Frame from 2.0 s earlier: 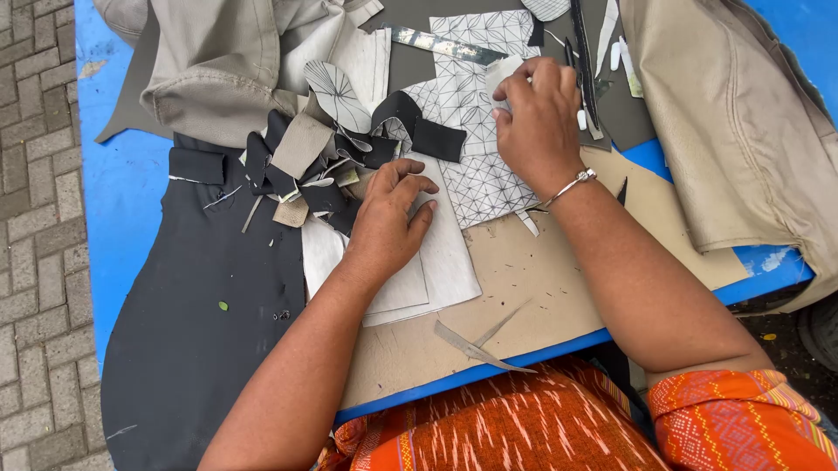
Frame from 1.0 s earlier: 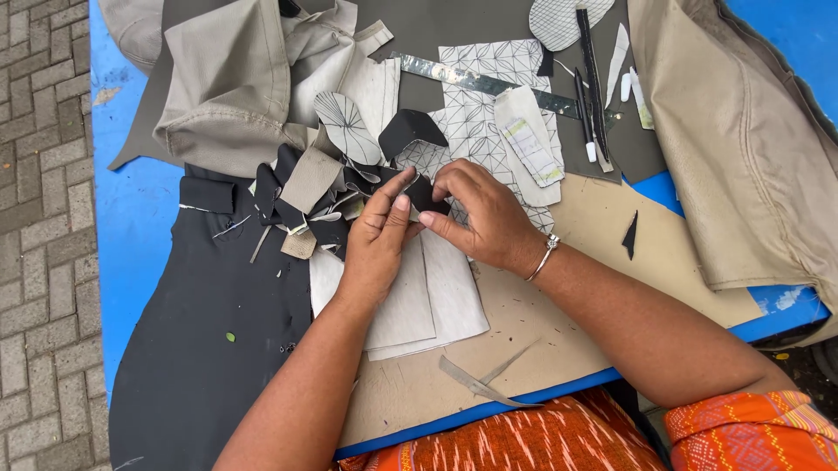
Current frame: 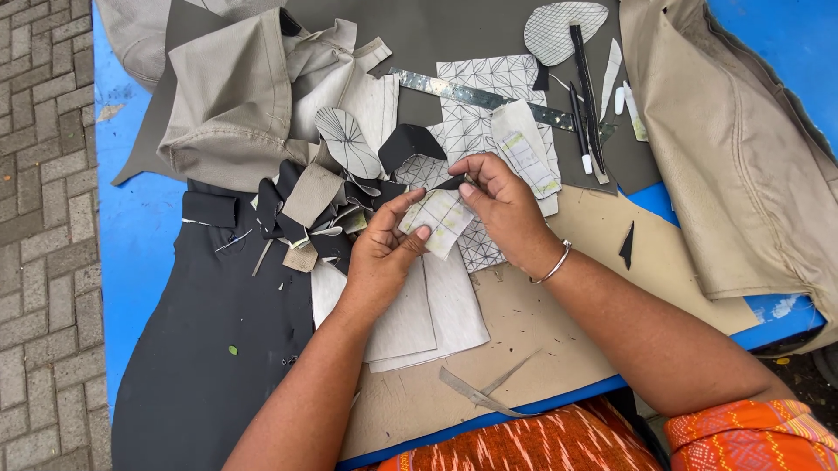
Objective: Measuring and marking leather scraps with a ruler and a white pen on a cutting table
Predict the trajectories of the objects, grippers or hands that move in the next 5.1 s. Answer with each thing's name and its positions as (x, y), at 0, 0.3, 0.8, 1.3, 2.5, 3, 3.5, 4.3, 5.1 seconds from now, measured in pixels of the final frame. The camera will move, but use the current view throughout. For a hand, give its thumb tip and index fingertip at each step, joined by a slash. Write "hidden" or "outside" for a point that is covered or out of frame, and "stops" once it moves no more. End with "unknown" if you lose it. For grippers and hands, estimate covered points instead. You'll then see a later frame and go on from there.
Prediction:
black scrap with printed backing: (439, 217) (529, 174) (531, 183) (536, 199) (536, 199) (536, 199) (536, 199) (536, 199) hidden
curved black leather scrap: (411, 144) (411, 144) (411, 144) (395, 151) (527, 146) (527, 146) (527, 146) (527, 146) hidden
beige leather scrap: (312, 195) (312, 195) (312, 195) (312, 195) (416, 217) (431, 217) (436, 213) (415, 240) (513, 137)
left hand: (428, 225)/(420, 186) (441, 242)/(444, 207) (447, 252)/(454, 229) (448, 252)/(448, 230) (411, 223)/(411, 207) (421, 233)/(422, 212) (427, 234)/(422, 213) (431, 235)/(425, 220) (397, 222)/(386, 211)
right hand: (469, 189)/(455, 170) (535, 126)/(514, 137) (504, 167)/(503, 151) (433, 186)/(418, 163) (428, 224)/(427, 198) (444, 215)/(436, 202) (441, 219)/(433, 187) (441, 230)/(432, 227) (505, 163)/(511, 136)

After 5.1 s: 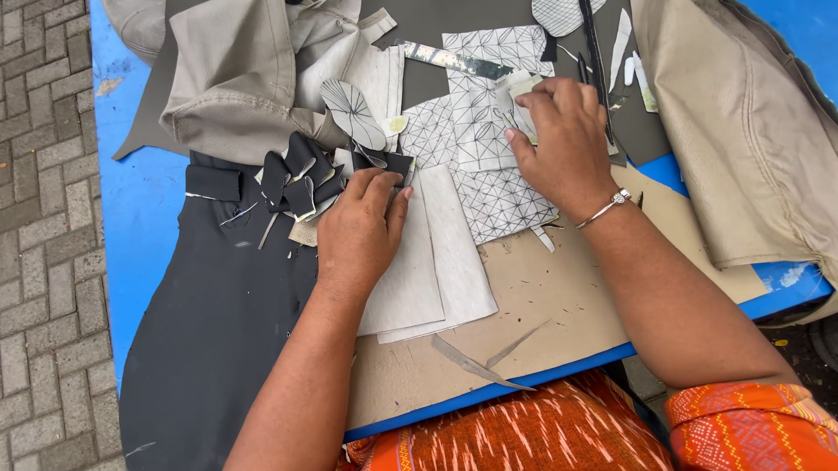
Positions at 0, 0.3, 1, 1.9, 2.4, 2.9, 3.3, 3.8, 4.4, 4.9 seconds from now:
beige leather scrap: (524, 105) (576, 167) stops
gray scrap with white backing: hidden hidden (414, 185) (484, 160) (528, 108) (560, 127) stops
small white scrap: hidden hidden hidden (434, 197) (434, 197) (432, 199) (428, 201) (462, 157) (514, 91) (523, 114)
left hand: (407, 192)/(396, 182) (363, 163)/(376, 177) (398, 186)/(398, 181) (418, 205)/(422, 174) (421, 214)/(411, 186) (428, 223)/(420, 205) (416, 200)/(415, 183) (404, 195)/(408, 171) (349, 179)/(347, 171) (407, 185)/(405, 176)
right hand: (515, 134)/(521, 105) (453, 193)/(449, 172) (446, 190)/(438, 170) (501, 135)/(488, 117) (528, 111)/(522, 82) (447, 215)/(431, 198) (439, 210)/(433, 200) (470, 165)/(458, 152) (496, 142)/(484, 130) (455, 183)/(449, 183)

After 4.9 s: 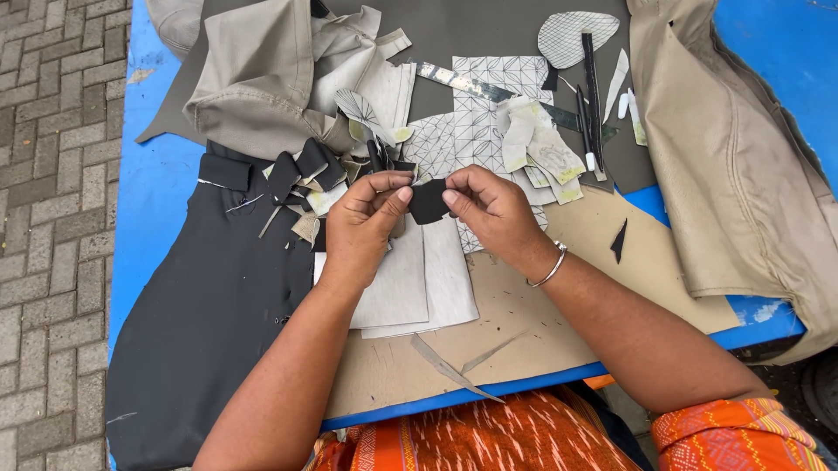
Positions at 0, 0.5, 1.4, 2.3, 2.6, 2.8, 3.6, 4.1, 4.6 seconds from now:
small black scrap with printed backing: (428, 201) (423, 216) (518, 143) (510, 141) (510, 141) (510, 141) hidden hidden hidden
narrow black scrap with white backing: hidden hidden (404, 176) (411, 185) (425, 159) (413, 165) (504, 141) (499, 139) (493, 138)
black leather square: hidden hidden hidden hidden hidden hidden (397, 173) (400, 156) (427, 163)
left hand: (406, 188)/(405, 180) (401, 192)/(402, 192) (398, 189)/(396, 175) (427, 193)/(417, 175) (438, 153)/(424, 141) (441, 162)/(424, 140) (409, 181)/(388, 157) (397, 188)/(394, 164) (416, 178)/(414, 172)
right hand: (451, 191)/(445, 191) (443, 202)/(438, 203) (532, 142)/(527, 137) (421, 218)/(418, 181) (420, 182)/(419, 142) (428, 178)/(422, 140) (517, 124)/(502, 124) (464, 158)/(456, 141) (439, 165)/(434, 153)

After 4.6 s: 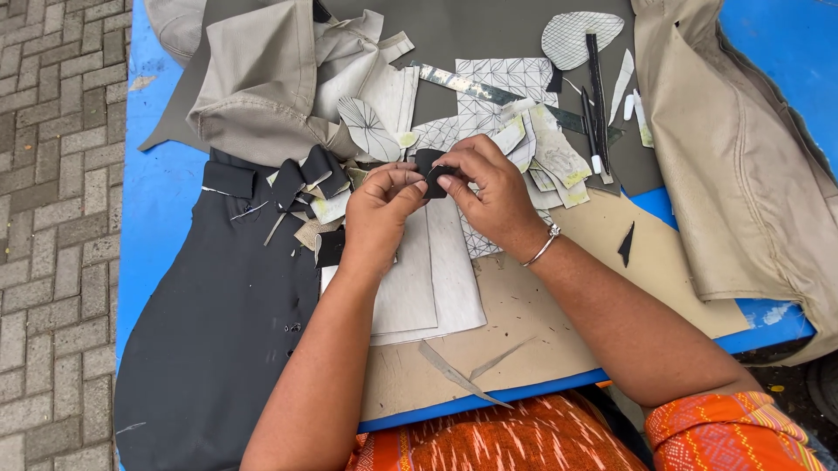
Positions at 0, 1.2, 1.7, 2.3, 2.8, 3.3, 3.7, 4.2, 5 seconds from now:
metal ruler: (504, 98) (489, 88) (520, 59) (392, 157) (412, 181) (447, 199) (531, 144) (439, 257) (453, 263)
black pen with white cap: (591, 130) (591, 130) (591, 130) (591, 130) (591, 130) (591, 130) (591, 130) (591, 130) (592, 199)
white fabric sheet: (403, 281) (372, 272) (397, 274) (407, 255) (420, 248) (421, 266) (412, 238) (410, 278) (415, 270)
black leather square: (433, 171) (470, 207) stops
folded tan leather piece: hidden (380, 222) (428, 238) (397, 133) stops
left hand: (422, 186)/(420, 179) (472, 308)/(453, 240) (443, 325)/(458, 282) (402, 228)/(396, 187) (434, 274)/(405, 211) (406, 283)/(382, 217) (392, 239)/(388, 232) (392, 217)/(388, 193) (422, 202)/(403, 164)
right hand: (446, 173)/(440, 161) (568, 116)/(555, 102) (563, 77)/(561, 75) (457, 214)/(469, 197) (479, 230)/(483, 216) (492, 266)/(494, 224) (558, 247)/(564, 207) (458, 333)/(460, 280) (604, 199)/(605, 182)

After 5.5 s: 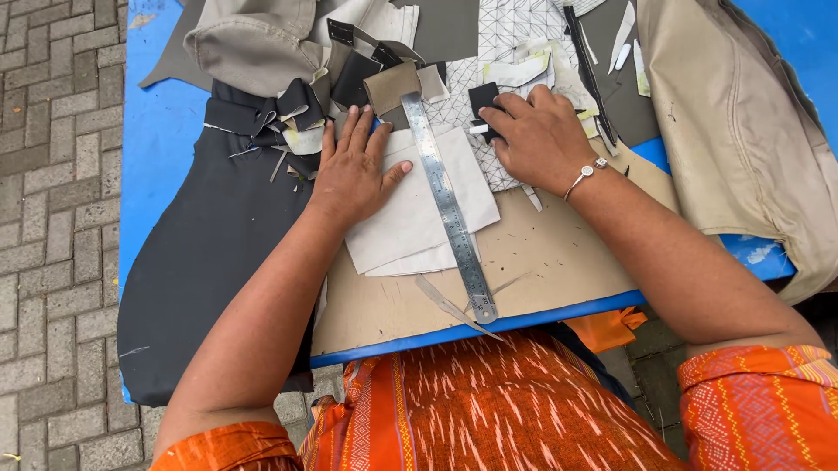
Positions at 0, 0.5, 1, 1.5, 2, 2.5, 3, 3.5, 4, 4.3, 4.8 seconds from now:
metal ruler: (446, 203) (446, 203) (454, 197) (462, 195) stops
black pen with white cap: (490, 128) (500, 117) (496, 119) (485, 127) (503, 103) (522, 84) (504, 93) stops
white fabric sheet: (412, 203) (420, 183) stops
left hand: (413, 163)/(389, 126) (434, 158)/(398, 113) (446, 191)/(426, 133) (461, 191)/(449, 136) (464, 196)/(454, 134) stops
right hand: (497, 141)/(489, 115) (509, 136)/(499, 109) (496, 147)/(490, 122) (492, 153)/(482, 141) (500, 120)/(489, 99) (500, 101)/(492, 98) (487, 118)/(479, 112) stops

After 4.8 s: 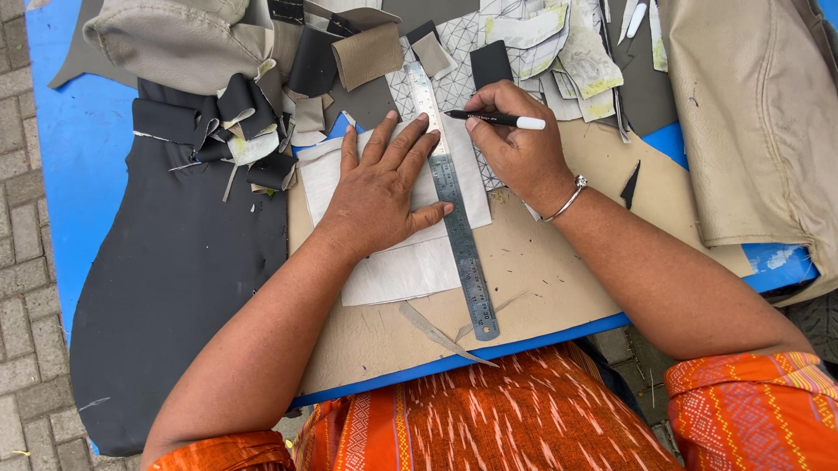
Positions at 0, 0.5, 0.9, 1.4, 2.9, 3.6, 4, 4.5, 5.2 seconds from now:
metal ruler: (453, 201) (452, 202) (453, 202) (452, 202) (443, 199) (427, 209) stops
black pen with white cap: (495, 118) (490, 121) (488, 122) (487, 141) (513, 154) (470, 145) (460, 148) (456, 152) (474, 220)
left hand: (451, 208)/(436, 133) (451, 208)/(435, 132) (451, 208)/(435, 132) (452, 208)/(435, 135) (442, 210)/(427, 137) (424, 221)/(409, 144) stops
right hand: (474, 121)/(471, 111) (468, 123)/(467, 111) (466, 124)/(466, 112) (463, 134)/(463, 131) (484, 157)/(483, 145) (459, 148)/(449, 126) (447, 153)/(440, 132) (443, 156)/(439, 135) (457, 223)/(457, 218)

